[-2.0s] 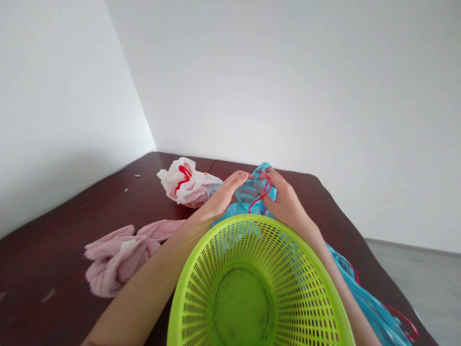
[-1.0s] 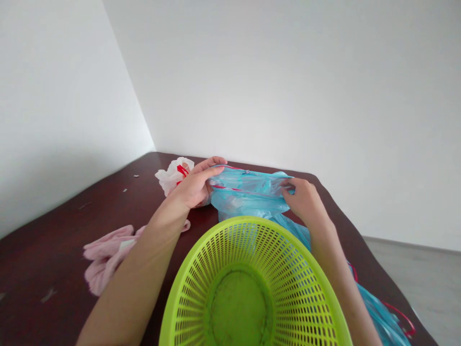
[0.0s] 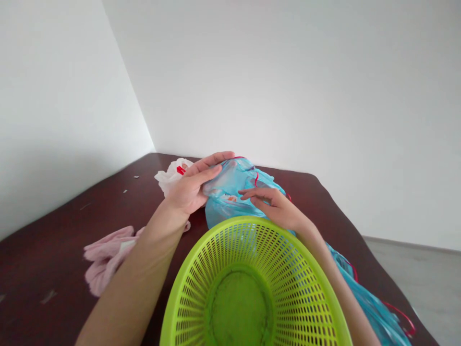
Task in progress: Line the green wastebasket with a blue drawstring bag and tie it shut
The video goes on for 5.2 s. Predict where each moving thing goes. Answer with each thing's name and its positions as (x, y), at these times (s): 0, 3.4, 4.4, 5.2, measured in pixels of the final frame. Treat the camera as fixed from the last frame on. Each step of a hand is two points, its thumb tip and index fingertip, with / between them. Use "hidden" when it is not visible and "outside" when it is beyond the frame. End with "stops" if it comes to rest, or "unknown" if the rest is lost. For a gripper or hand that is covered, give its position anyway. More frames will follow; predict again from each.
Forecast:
blue drawstring bag: (236, 190) (240, 187) (235, 218) (238, 205)
white and orange plastic bag bundle: hidden (278, 189) (234, 194) (207, 183)
left hand: (227, 168)/(229, 157) (222, 194)/(230, 178) (249, 204)/(257, 180) (209, 192)/(210, 180)
right hand: (250, 199)/(239, 200) (279, 195)/(273, 187) (253, 193)/(248, 187) (260, 217)/(257, 211)

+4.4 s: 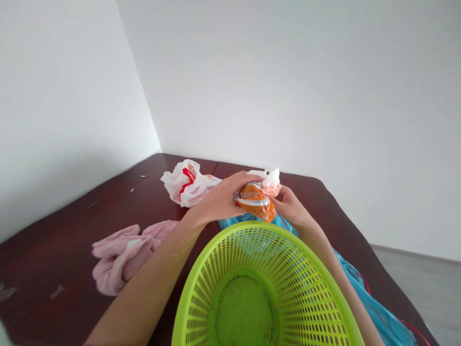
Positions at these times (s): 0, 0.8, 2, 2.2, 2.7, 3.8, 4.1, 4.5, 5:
blue drawstring bag: (241, 220) (242, 208) (250, 208) (253, 205) (264, 200) (261, 195) (264, 189) (271, 180) (271, 186)
white and orange plastic bag bundle: (259, 196) (215, 185) (224, 203) stops
left hand: (256, 207)/(265, 182) (214, 194)/(215, 182) (235, 204)/(236, 204) (234, 186)/(235, 187) (248, 208)/(245, 199) unknown
right hand: (261, 195)/(254, 189) (265, 220)/(262, 214) (269, 213)/(271, 210) (268, 207)/(274, 200) (277, 182)/(286, 184) (272, 179)/(259, 188) (292, 182)/(291, 183) (348, 182)/(347, 165) unknown

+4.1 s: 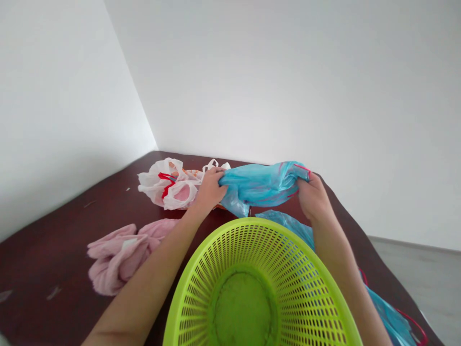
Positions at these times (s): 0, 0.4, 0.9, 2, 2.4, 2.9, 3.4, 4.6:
blue drawstring bag: (261, 185) (267, 175) (267, 181) (250, 170) (232, 180) (235, 175) (228, 167) (228, 187)
left hand: (223, 186)/(228, 181) (211, 167)/(203, 159) (202, 164)/(207, 152) (219, 172)/(234, 153) (204, 165)/(218, 160) (195, 161)/(199, 153) (194, 159)/(193, 147) (209, 161)/(210, 154)
right hand: (289, 177)/(288, 178) (346, 175)/(345, 157) unknown

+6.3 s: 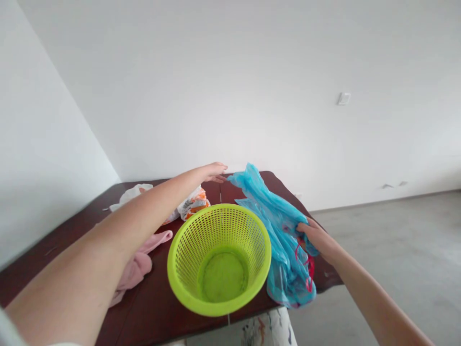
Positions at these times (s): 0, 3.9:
blue drawstring bag: (274, 204) (246, 197)
left hand: (235, 167)/(233, 167) (180, 219)/(185, 226)

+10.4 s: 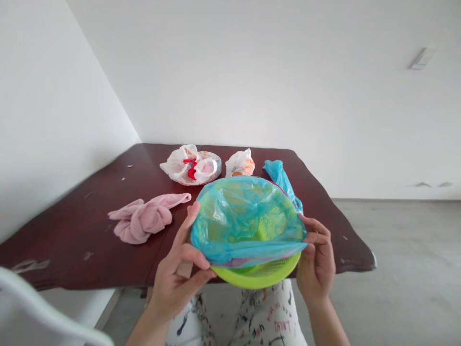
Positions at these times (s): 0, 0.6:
green plastic wastebasket: (249, 235) (241, 221)
left hand: (212, 265)/(202, 265) (191, 241)/(191, 248)
right hand: (309, 243)/(302, 243) (275, 254)/(271, 256)

